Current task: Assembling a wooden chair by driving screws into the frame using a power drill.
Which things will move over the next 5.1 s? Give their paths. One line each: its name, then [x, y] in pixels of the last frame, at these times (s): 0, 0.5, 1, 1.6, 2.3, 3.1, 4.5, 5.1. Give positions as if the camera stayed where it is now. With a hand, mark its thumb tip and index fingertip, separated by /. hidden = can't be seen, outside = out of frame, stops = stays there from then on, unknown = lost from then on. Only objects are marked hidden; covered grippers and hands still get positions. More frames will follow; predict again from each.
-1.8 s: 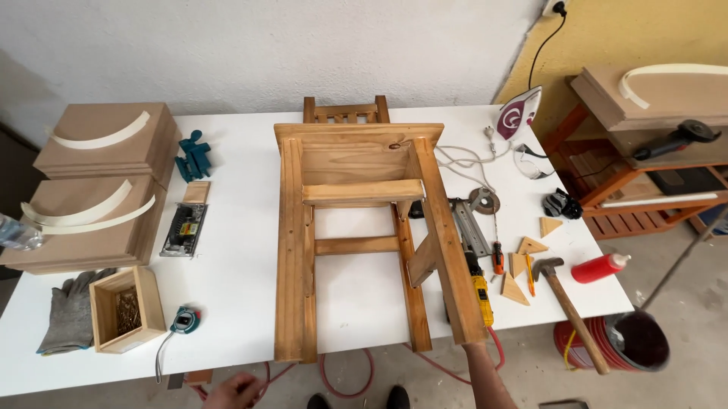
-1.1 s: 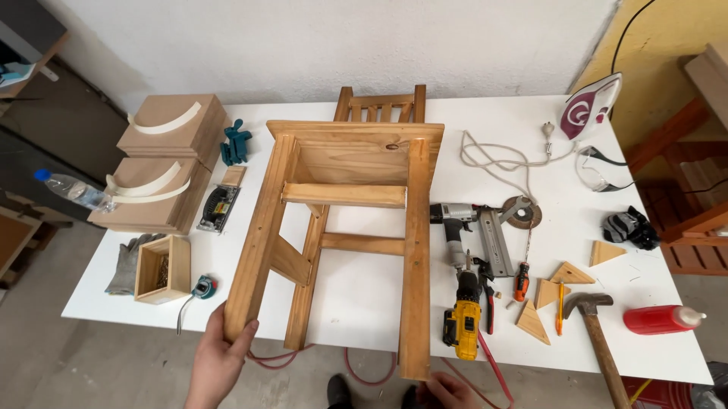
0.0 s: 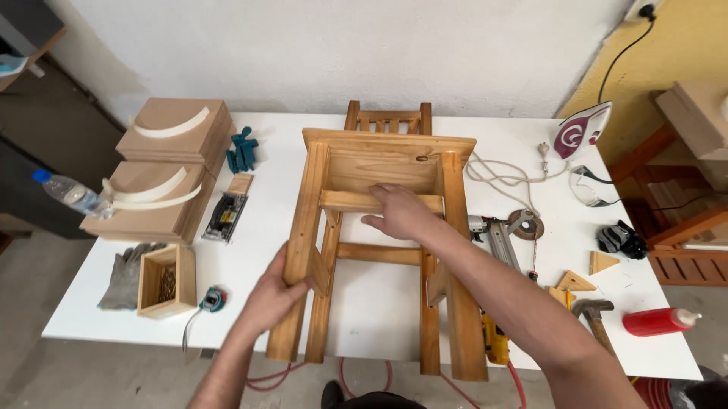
wooden chair: [380, 184] [376, 180] [372, 180] [377, 184] [377, 184] [353, 188] [357, 238] [354, 222]
left hand: [314, 279]/[289, 241] [308, 283]/[288, 239] [294, 256]/[289, 239] [303, 190]/[302, 187] [295, 339]/[280, 311] [254, 335]/[244, 307] [264, 377]/[242, 348] [262, 365]/[225, 334]
right hand: [368, 219]/[371, 191] [362, 214]/[363, 189] [420, 170]/[420, 159] [474, 182]/[465, 180] [467, 343]/[476, 324] [423, 347]/[434, 326] [484, 392]/[452, 352] [408, 380]/[416, 374]

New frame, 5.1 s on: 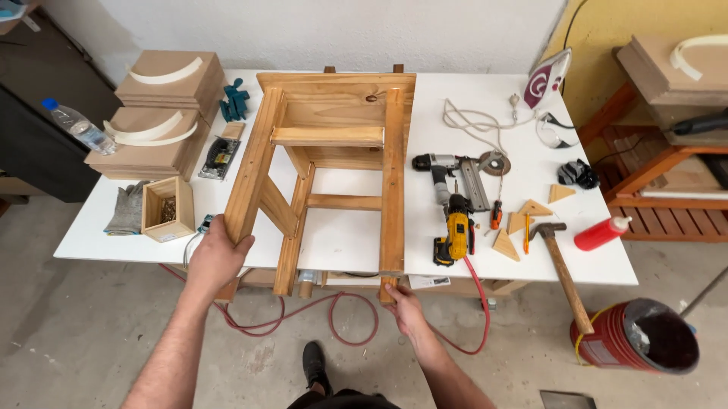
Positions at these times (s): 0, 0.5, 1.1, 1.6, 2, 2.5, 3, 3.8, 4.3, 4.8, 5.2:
wooden chair: [332, 132] [309, 124] [318, 121] [313, 125] [305, 128] [301, 126] [308, 133] [288, 118] [312, 123] [317, 119] [318, 101]
left hand: [253, 240]/[221, 220] [201, 249]/[193, 238] [246, 265]/[241, 251] [272, 270]/[269, 279] [277, 279]/[277, 281] unknown
right hand: [384, 280]/[392, 283] [390, 268]/[407, 275] [371, 258]/[394, 262] [359, 247]/[387, 249] [360, 252]/[389, 255] [379, 280]/[405, 274] [387, 279]/[404, 267] [358, 255]/[384, 263] unknown

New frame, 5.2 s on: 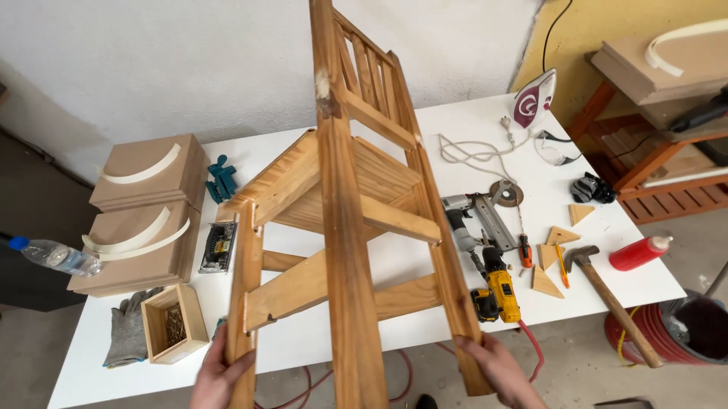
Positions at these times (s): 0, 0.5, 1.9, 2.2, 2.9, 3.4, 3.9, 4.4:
yellow cordless drill: [500, 291] [500, 291] [500, 291] [505, 288] [507, 375] [512, 407] outside outside
left hand: [253, 354]/[230, 320] [293, 336]/[293, 323] [195, 348]/[193, 349] [187, 324]/[188, 325] [171, 310]/[178, 307] [184, 313]/[186, 312] outside outside
right hand: [458, 340]/[458, 344] [436, 326]/[448, 329] unknown

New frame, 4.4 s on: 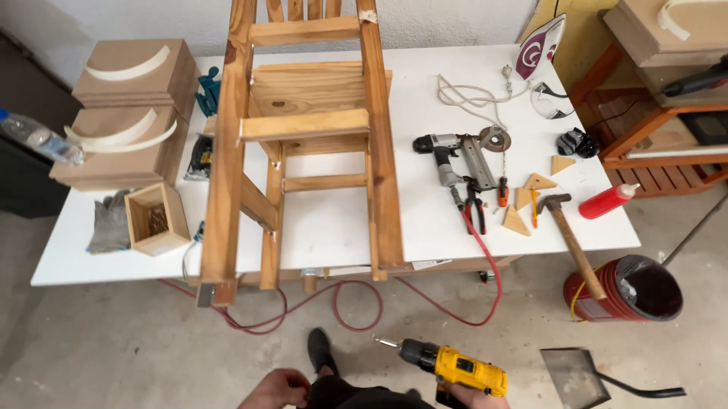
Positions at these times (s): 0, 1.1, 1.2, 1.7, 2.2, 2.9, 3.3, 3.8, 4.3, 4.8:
yellow cordless drill: [464, 369] [621, 392] [625, 375] [563, 158] [451, 75] [423, 71] [421, 72] [424, 73] [422, 80] [422, 74]
small metal screw: hidden [452, 370] [447, 353] [421, 257] [400, 178] [383, 163] [381, 165] [383, 163] [384, 165] [392, 160]
left hand: [306, 394]/[311, 391] [455, 380]/[459, 368] [450, 362]/[455, 350] [420, 247]/[419, 227] [407, 178]/[400, 178] [389, 163]/[380, 166] [387, 164]/[381, 168] [389, 163]/[383, 168] [388, 164]/[382, 168] [408, 161]/[378, 156]
right hand: [441, 380]/[453, 364] [567, 400]/[552, 379] [574, 385]/[560, 359] [525, 213]/[515, 192] [451, 109]/[436, 96] [422, 98]/[417, 85] [423, 96]/[414, 86] [428, 92]/[409, 86] [423, 91]/[410, 88] [424, 90]/[408, 93]

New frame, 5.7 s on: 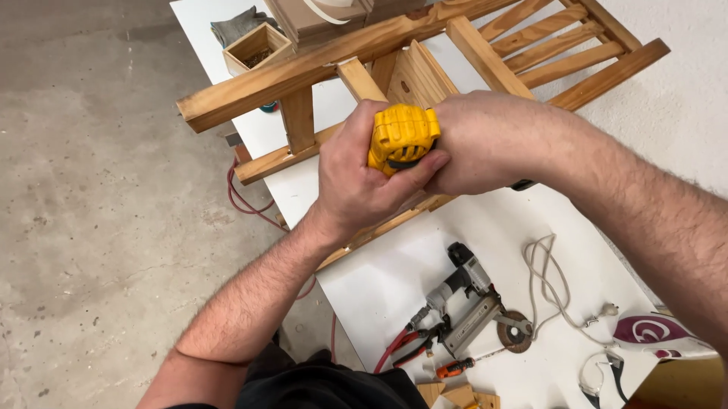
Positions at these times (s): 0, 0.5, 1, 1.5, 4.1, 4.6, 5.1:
yellow cordless drill: [403, 139] [394, 149] [399, 150] [403, 150] hidden hidden [488, 399]
small metal screw: hidden hidden hidden hidden hidden [337, 320] [370, 341]
left hand: [444, 159]/[401, 123] [436, 163]/[392, 130] [435, 167]/[393, 135] [437, 168]/[395, 136] outside [342, 312]/[344, 305] [367, 341]/[371, 334]

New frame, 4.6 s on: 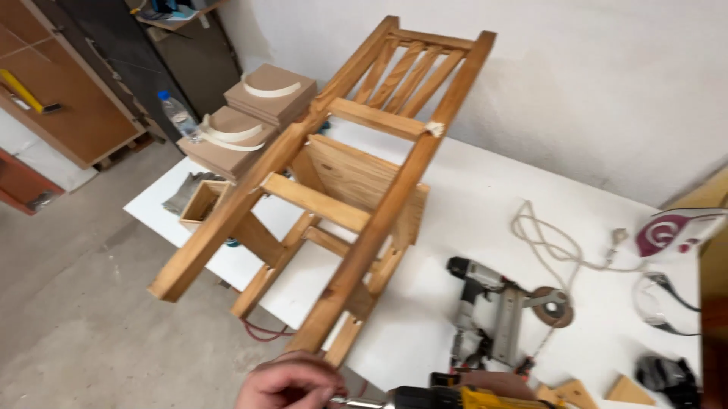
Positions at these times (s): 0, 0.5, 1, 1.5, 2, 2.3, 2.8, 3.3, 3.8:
yellow cordless drill: hidden [529, 395] [457, 245] [327, 211] [329, 207] [333, 203] [342, 198] [342, 203] [340, 207]
small metal screw: [337, 400] [391, 402] [368, 323] [351, 263] stops
left hand: [337, 390]/[337, 384] [388, 403]/[390, 395] [372, 312]/[371, 302] [360, 267]/[353, 262] stops

